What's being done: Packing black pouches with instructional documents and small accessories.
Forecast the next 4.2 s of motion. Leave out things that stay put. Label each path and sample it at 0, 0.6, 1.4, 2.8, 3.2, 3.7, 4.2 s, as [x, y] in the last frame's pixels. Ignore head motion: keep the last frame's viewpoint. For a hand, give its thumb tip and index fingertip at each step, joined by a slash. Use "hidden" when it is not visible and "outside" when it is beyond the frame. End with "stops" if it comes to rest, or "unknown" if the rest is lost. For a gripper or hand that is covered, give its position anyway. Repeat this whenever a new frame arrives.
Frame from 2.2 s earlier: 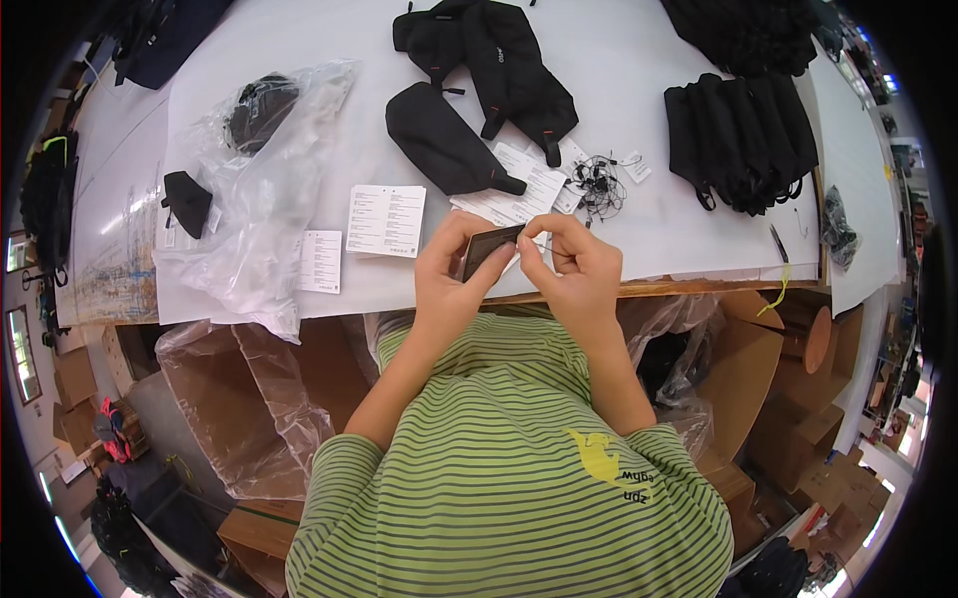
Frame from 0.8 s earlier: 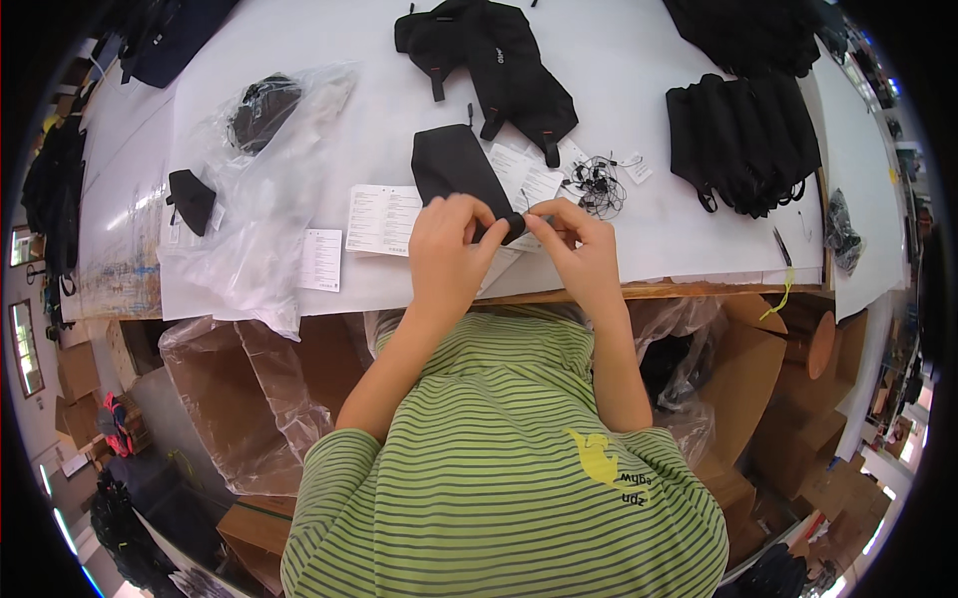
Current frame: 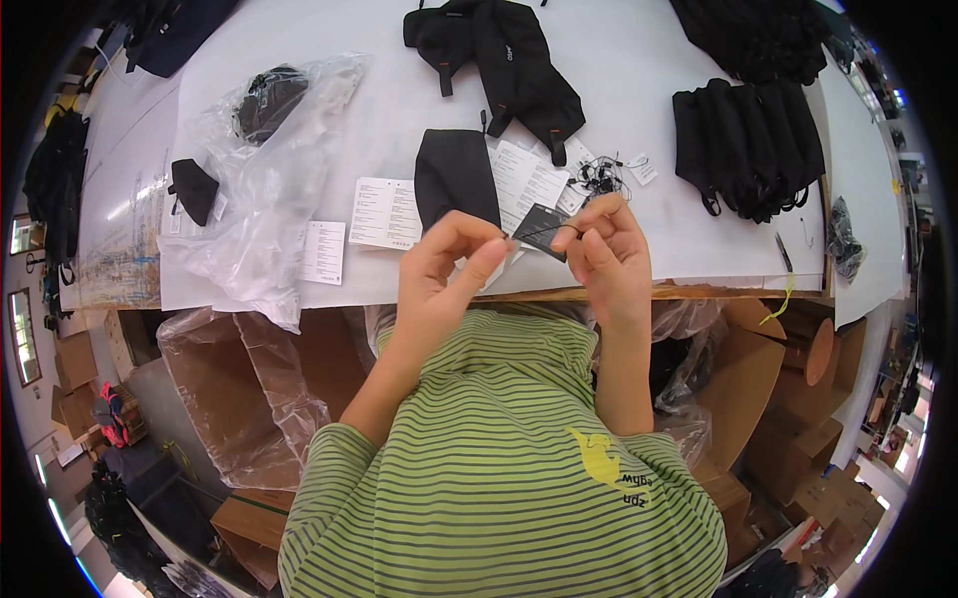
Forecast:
black zip pouch: [457, 182] [455, 183] [453, 185] [496, 205] [527, 176] [543, 181] [534, 168]
black and white hang tags with string: [542, 230] [528, 247] [525, 250] [589, 249] [639, 164] [586, 218] [651, 252]
left hand: [499, 245]/[499, 248] [486, 237]/[490, 247] [491, 248]/[491, 257] [499, 209]/[521, 190] [501, 189]/[498, 167] [501, 188]/[503, 177] [480, 191]/[481, 171]
right hand: [582, 230]/[584, 222] [514, 286]/[518, 269] [501, 289]/[512, 279] [632, 225]/[616, 229] [691, 224]/[679, 222] [649, 240]/[675, 206] [642, 229]/[628, 222]

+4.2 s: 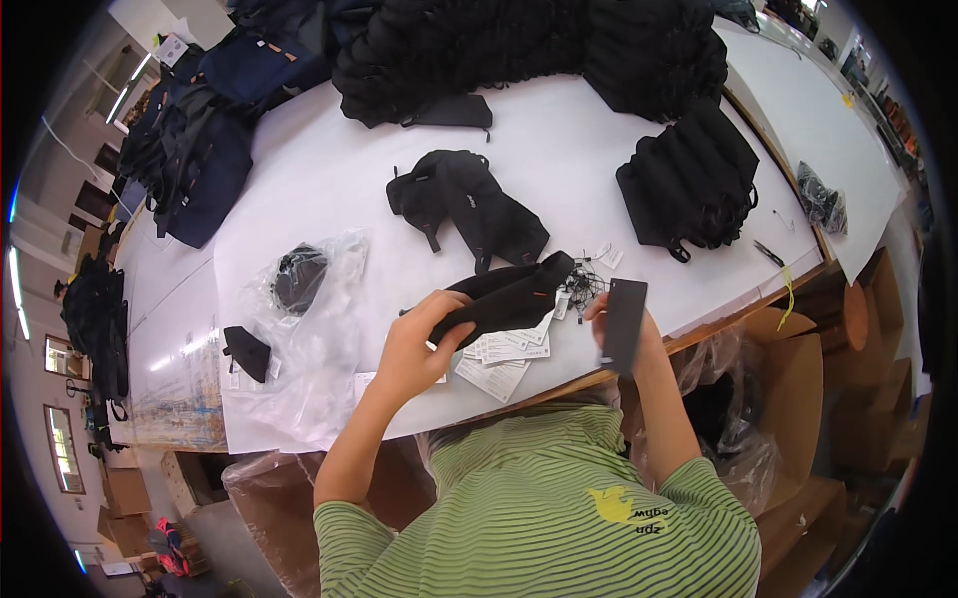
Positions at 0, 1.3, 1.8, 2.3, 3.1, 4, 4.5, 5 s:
black zip pouch: [501, 298] [524, 399] [559, 430] [547, 419] [571, 340] [535, 346] [527, 341] [500, 317]
black and white hang tags with string: [623, 324] [618, 288] hidden hidden hidden hidden hidden hidden
small white desiccant packet: [609, 256] [609, 256] [609, 256] [606, 252] [573, 314] hidden hidden hidden
left hand: [470, 326]/[467, 311] [493, 414]/[489, 398] [529, 435]/[533, 417] [600, 259]/[608, 241] [559, 314]/[556, 301] [536, 345]/[534, 325] [529, 332]/[531, 320] [493, 289]/[510, 287]
right hand: [609, 309]/[595, 308] [630, 277]/[620, 285] [549, 417]/[555, 410] [579, 442]/[601, 432] [600, 365]/[601, 352] [577, 293]/[562, 279] [561, 329]/[569, 327] [531, 381]/[538, 374]

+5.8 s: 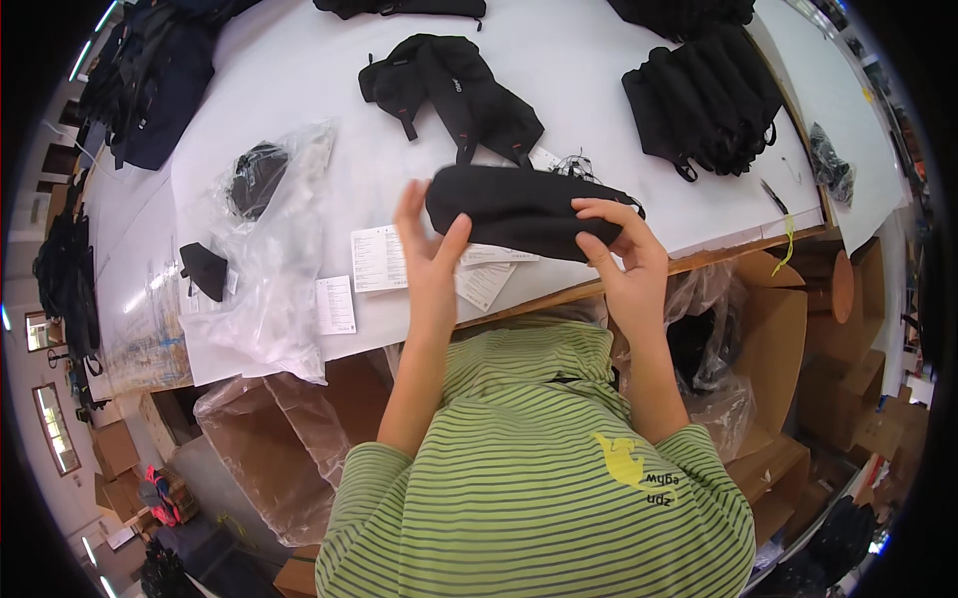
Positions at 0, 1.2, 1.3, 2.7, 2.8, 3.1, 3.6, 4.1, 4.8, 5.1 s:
black zip pouch: [527, 211] [654, 140] [668, 118] [651, 119] stops
black and white hang tags: hidden hidden hidden [452, 235] [454, 237] [461, 257] [459, 262] [466, 260] [493, 295] [501, 243]
black string tag fastener: hidden hidden hidden [518, 164] [506, 170] [486, 217] [489, 226] [495, 233] [502, 250] [516, 221]
left hand: [465, 217]/[449, 182] [388, 244]/[388, 238] [379, 248]/[380, 242] [470, 245]/[452, 220] [478, 244]/[463, 220] [474, 244]/[464, 239] [477, 252]/[473, 233] [483, 262]/[475, 239] [493, 254]/[495, 254] [501, 195]/[499, 193]
right hand: [581, 237]/[585, 214] [684, 192]/[692, 185] [695, 164]/[705, 159] [531, 148]/[522, 137] [519, 168]/[513, 156] [497, 221]/[500, 198] [497, 232]/[505, 209] [499, 240]/[501, 225] [509, 257]/[513, 248] [522, 226]/[526, 229]

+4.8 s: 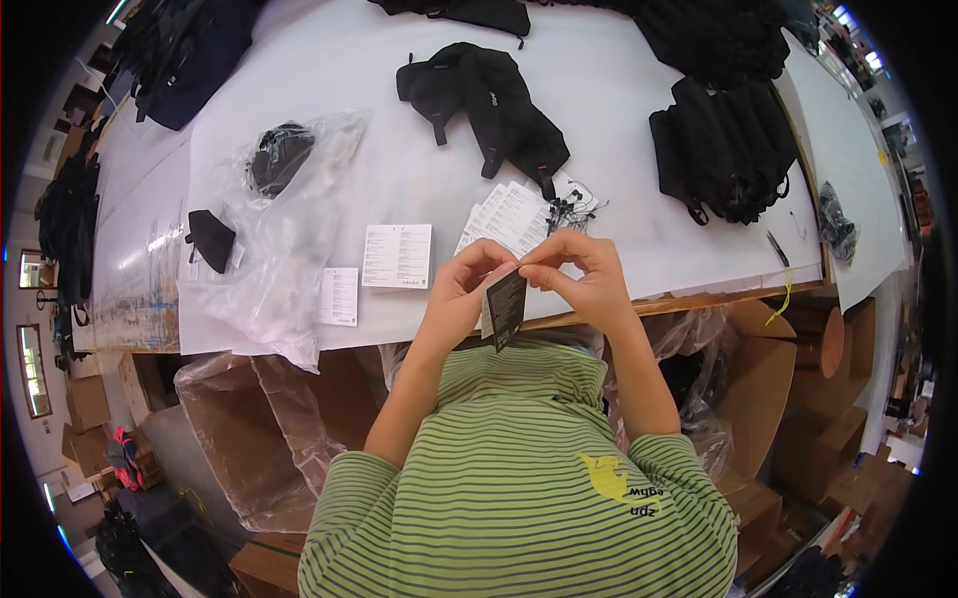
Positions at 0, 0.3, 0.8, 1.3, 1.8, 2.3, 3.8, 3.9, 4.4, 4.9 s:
black zip pouch: [494, 108] [494, 108] [518, 172] [514, 182] [521, 183] [517, 191] [505, 201] stops
black and white hang tags: [504, 306] [518, 257] [532, 249] [519, 240] [577, 275] [524, 306] [520, 334] [516, 332] stops
black string tag fastener: [519, 265] [536, 239] [536, 208] [517, 216] [557, 236] [561, 235] [545, 253] [544, 249] [541, 245] [539, 242]
left hand: [510, 267]/[511, 268] [524, 212]/[521, 209] [519, 213]/[519, 206] [490, 216]/[487, 215] [552, 250]/[542, 244] [537, 238]/[527, 239] [540, 261]/[536, 261] [534, 256]/[530, 256] [531, 251]/[527, 251] [528, 248]/[525, 250]
right hand: [525, 272]/[531, 264] [541, 244]/[544, 248] [546, 215]/[548, 215] [547, 228]/[546, 220] [565, 228]/[569, 222] [590, 214]/[587, 212] [549, 230]/[561, 209] [551, 229]/[565, 210] [549, 235]/[564, 217] [548, 236]/[563, 219]

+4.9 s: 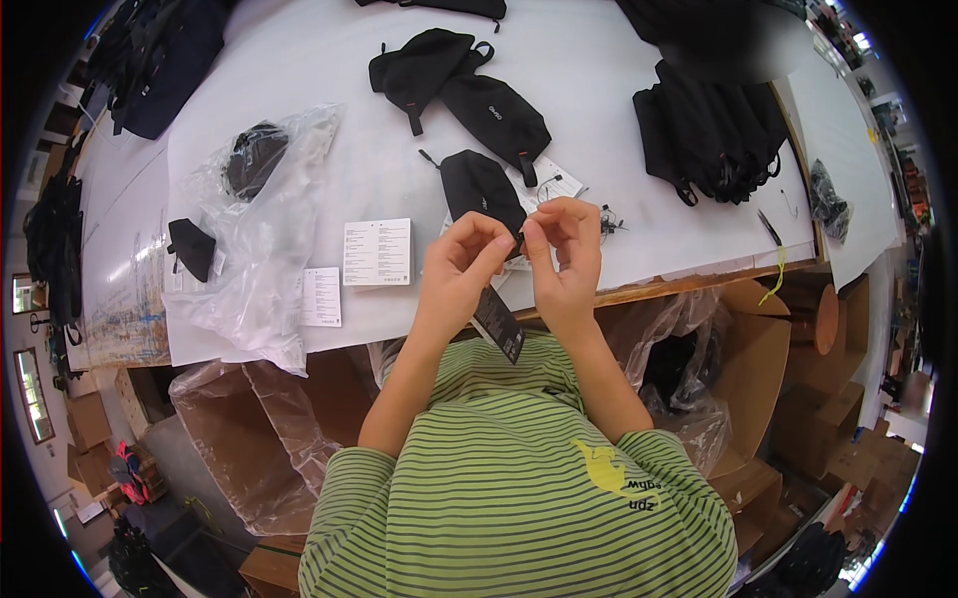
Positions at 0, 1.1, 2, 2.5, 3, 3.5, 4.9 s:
black zip pouch: [481, 188] [480, 223] [502, 275] [473, 284] [453, 315] [474, 330] [506, 327]
black and white hang tags: [498, 324] hidden hidden [518, 373] [622, 302] [620, 244] [499, 315]
black string tag fastener: [519, 233] hidden hidden [534, 324] [556, 279] [581, 287] hidden
left hand: [509, 240]/[505, 242] [569, 343]/[559, 334] [483, 298]/[501, 283] [471, 328]/[469, 295] [442, 345]/[445, 311] [469, 363]/[480, 322] [508, 354]/[507, 333]
right hand: [529, 226]/[544, 208] [463, 251]/[495, 223] [526, 263]/[528, 255] [533, 378]/[513, 328] [628, 282]/[603, 272] [619, 230]/[607, 231] [525, 332]/[538, 329]

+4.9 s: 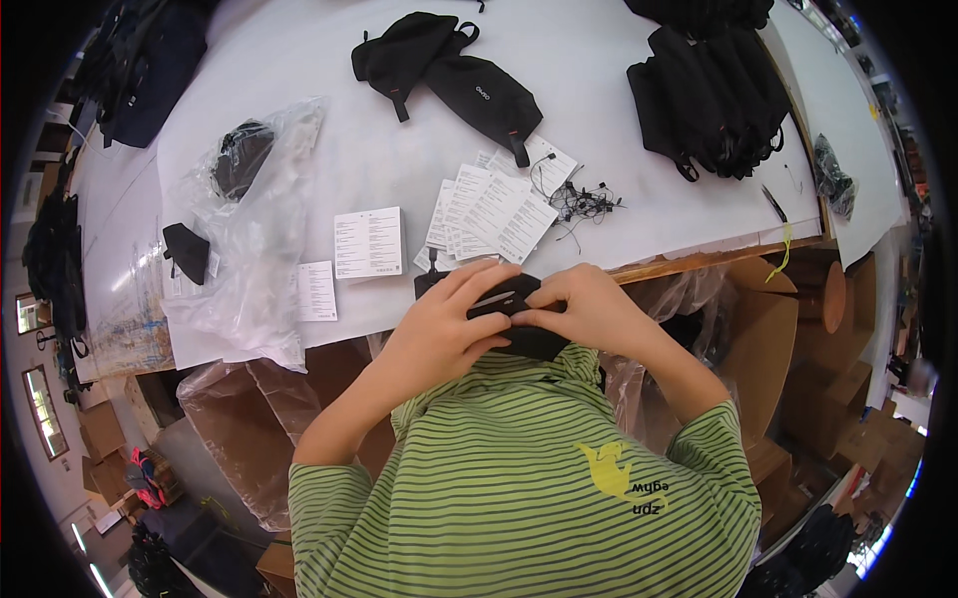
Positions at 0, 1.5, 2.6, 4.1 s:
black zip pouch: [501, 314] [513, 327] [520, 283] [421, 206]
small white desiccant packet: [488, 160] [488, 160] [472, 114] hidden
left hand: [505, 342]/[502, 320] [507, 356]/[503, 340] [462, 121]/[454, 115] [411, 205]/[401, 180]
right hand: [522, 319]/[536, 314] [623, 286]/[629, 281] [578, 306]/[574, 295] [563, 258]/[565, 252]

